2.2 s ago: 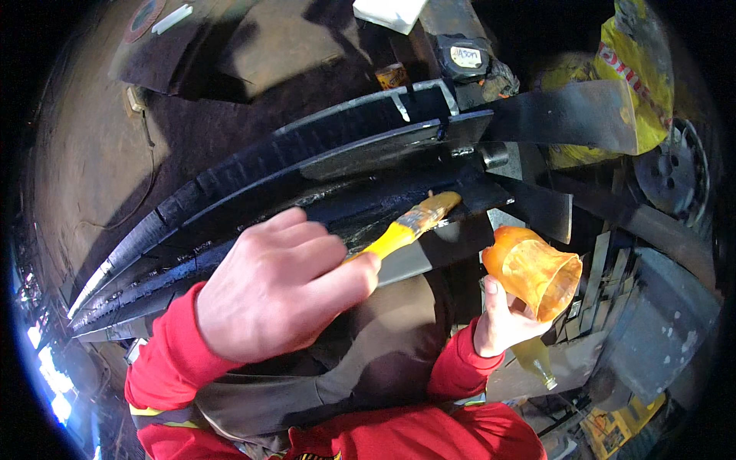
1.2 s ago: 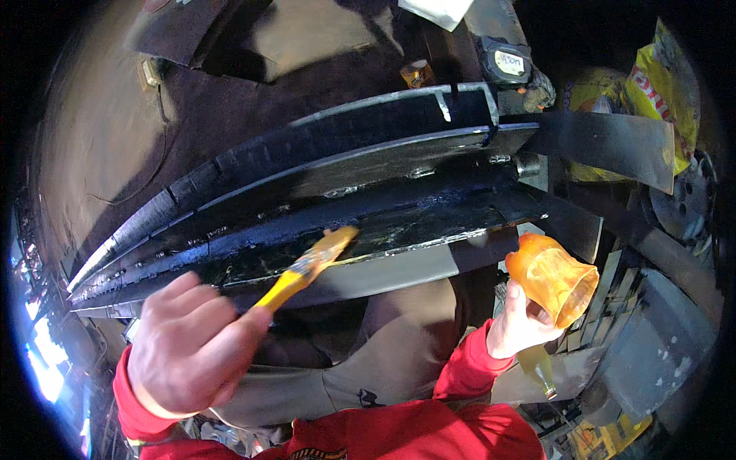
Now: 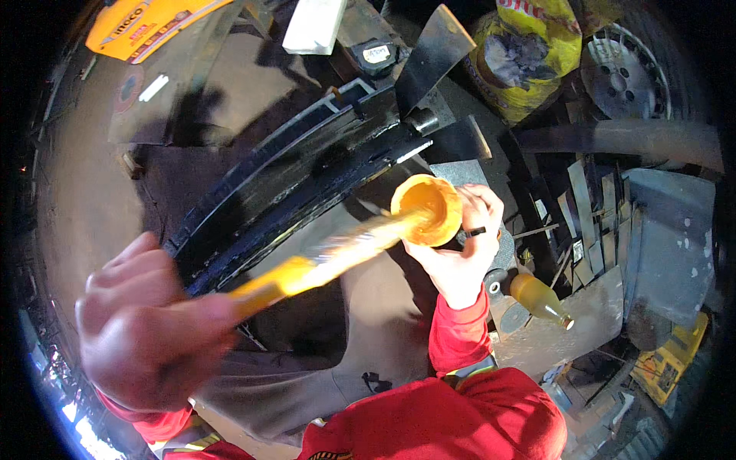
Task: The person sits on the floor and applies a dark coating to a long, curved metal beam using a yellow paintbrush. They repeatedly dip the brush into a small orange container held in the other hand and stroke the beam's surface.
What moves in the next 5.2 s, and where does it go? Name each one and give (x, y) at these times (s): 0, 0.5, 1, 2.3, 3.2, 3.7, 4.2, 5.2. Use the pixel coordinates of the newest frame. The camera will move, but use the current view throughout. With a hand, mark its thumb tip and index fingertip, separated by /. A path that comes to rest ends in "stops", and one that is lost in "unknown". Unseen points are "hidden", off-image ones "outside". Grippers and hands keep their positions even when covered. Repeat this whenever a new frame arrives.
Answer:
yellow paintbrush: (293, 276) (379, 291) (343, 296) (286, 299) (200, 174) (349, 151) (360, 165) (367, 149)
small orange container: (427, 210) (414, 217) (400, 232) (393, 237) (482, 210) (493, 227) (502, 223) (498, 222)
left hand: (246, 321)/(236, 295) (320, 317)/(326, 307) (311, 314)/(310, 303) (230, 335)/(239, 329) (131, 298)/(147, 236) (323, 178)/(329, 155) (331, 207)/(338, 182) (334, 187)/(345, 161)
right hand: (400, 234)/(442, 190) (395, 243)/(440, 200) (394, 254)/(437, 223) (378, 270)/(425, 230) (450, 233)/(500, 222) (457, 242)/(506, 219) (464, 234)/(509, 214) (460, 233)/(507, 212)

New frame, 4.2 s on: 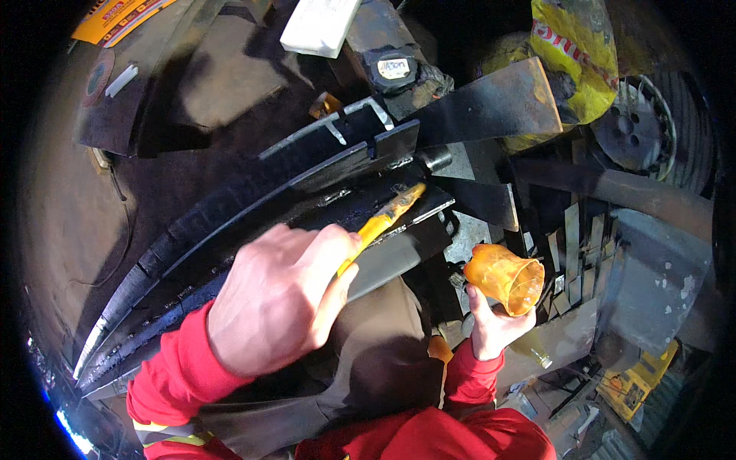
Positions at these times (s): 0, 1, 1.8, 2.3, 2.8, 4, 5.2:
yellow paintbrush: (374, 228) (386, 213) (310, 232) (355, 225) (332, 216) (350, 212) (352, 290)
small orange container: (504, 277) (499, 277) (499, 275) (497, 277) (497, 280) (490, 309) (465, 305)
left hand: (336, 275)/(347, 248) (341, 254)/(359, 229) (275, 274)/(278, 258) (320, 267)/(326, 242) (299, 233)/(296, 223) (311, 256)/(304, 238) (305, 338)/(305, 327)
right hand: (465, 287)/(511, 266) (461, 285)/(508, 264) (456, 286)/(507, 263) (459, 288)/(504, 267) (457, 291)/(505, 268) (457, 321)/(501, 303) (440, 321)/(489, 295)

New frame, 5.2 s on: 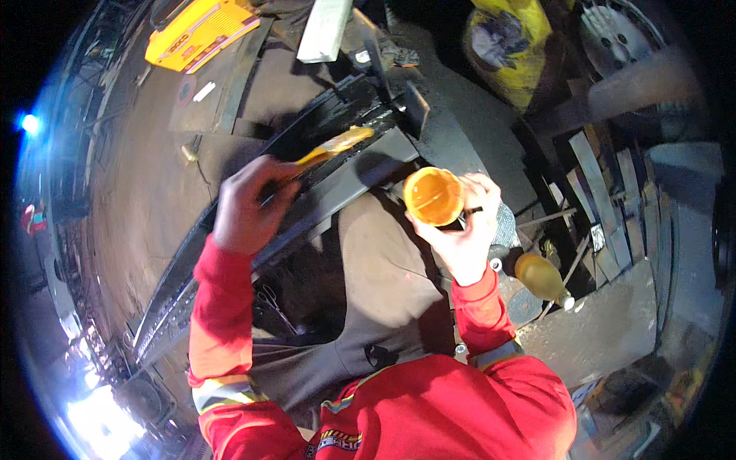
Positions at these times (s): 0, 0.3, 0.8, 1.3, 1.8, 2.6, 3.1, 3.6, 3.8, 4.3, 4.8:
yellow paintbrush: (316, 155) (229, 277) (175, 305) (172, 305) (170, 299) (129, 299) (104, 298) (156, 286) (159, 276) (198, 249) (205, 243)
small orange container: (434, 197) (322, 224) (213, 282) (203, 297) (199, 290) (172, 273) (181, 281) (185, 240) (214, 229) (285, 244) (292, 244)
left hand: (287, 186)/(285, 173) (202, 300)/(196, 291) (173, 310)/(169, 303) (164, 304)/(165, 299) (163, 302)/(166, 300) (124, 314)/(128, 308) (103, 319)/(107, 310) (149, 299)/(153, 294) (151, 288)/(155, 284) (189, 259)/(189, 251) (197, 258)/(198, 248)
right hand: (419, 220)/(450, 181) (333, 242)/(333, 204) (231, 293)/(206, 272) (215, 305)/(197, 290) (209, 301)/(195, 288) (183, 290)/(174, 272) (190, 296)/(183, 278) (190, 263)/(200, 246) (215, 252)/(230, 235) (276, 257)/(293, 233) (283, 255)/(299, 229)

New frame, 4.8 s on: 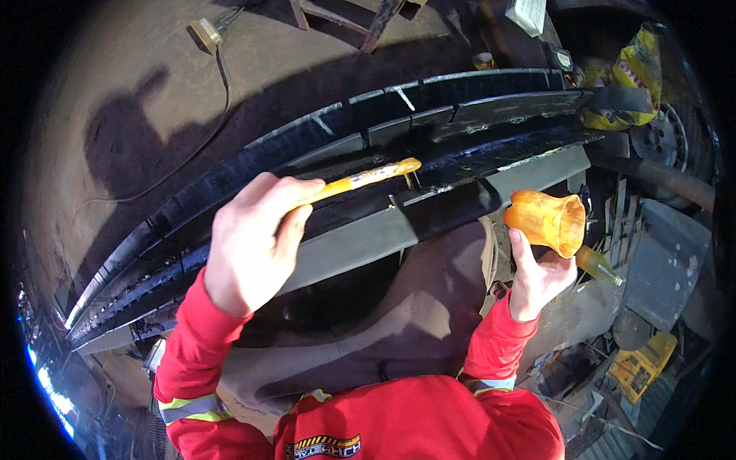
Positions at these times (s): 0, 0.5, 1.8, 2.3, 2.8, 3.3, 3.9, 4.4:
yellow paintbrush: (343, 185) (347, 196) (354, 207) (294, 216) (334, 207) (317, 208) (258, 224) (306, 215)
left hand: (302, 215)/(316, 192) (300, 220)/(317, 201) (295, 230)/(308, 212) (262, 240)/(273, 215) (291, 237)/(303, 213) (278, 236)/(285, 215) (220, 247)/(230, 230) (275, 244)/(279, 223)

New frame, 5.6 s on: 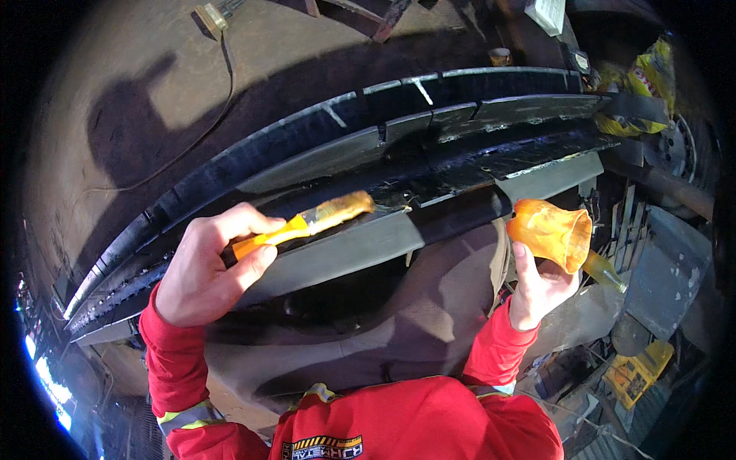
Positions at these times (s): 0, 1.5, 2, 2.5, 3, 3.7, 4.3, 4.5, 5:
yellow paintbrush: (297, 228) (282, 212) (326, 222) (281, 233) (291, 231) (293, 234) (250, 278) (245, 237) (244, 238)
small orange container: (550, 233) (550, 230) (550, 232) (551, 235) (545, 231) (543, 230) (540, 235) (539, 240) (534, 238)
left hand: (277, 252)/(285, 229) (256, 231)/(260, 213) (286, 251)/(298, 234) (250, 257)/(257, 246) (258, 263)/(269, 243) (263, 261)/(275, 246) (219, 303)/(225, 289) (224, 263)/(226, 240) (217, 260)/(218, 256)
right hand: (511, 243)/(558, 219) (512, 240)/(558, 217) (510, 242)/(559, 218) (511, 243)/(557, 220) (504, 244)/(555, 215) (498, 244)/(551, 215) (493, 249)/(551, 219) stops

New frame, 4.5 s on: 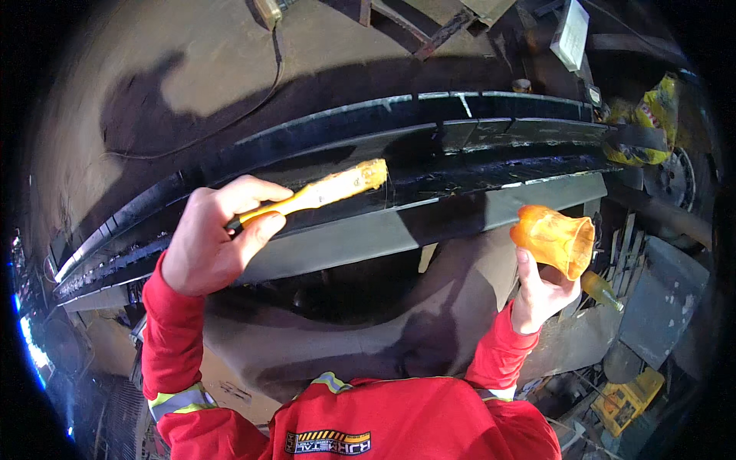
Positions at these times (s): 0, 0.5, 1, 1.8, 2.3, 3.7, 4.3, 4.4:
yellow paintbrush: (302, 200) (295, 204) (323, 215) (349, 202) (391, 182) (365, 329) (347, 304) (352, 297)
small orange container: (553, 239) (548, 239) (549, 235) (549, 237) (549, 242) (440, 254) (388, 262) (379, 263)
left hand: (275, 222)/(283, 200) (265, 220)/(263, 218) (289, 245)/(302, 219) (316, 221)/(324, 203) (348, 196)/(364, 181) (311, 355)/(319, 337) (319, 316)/(317, 305) (327, 310)/(323, 300)
right hand: (513, 249)/(562, 227) (510, 248)/(557, 225) (518, 245)/(561, 221) (508, 247)/(560, 226) (506, 254)/(557, 230) (422, 275)/(468, 232) (397, 278)/(422, 244) (392, 279)/(414, 245)

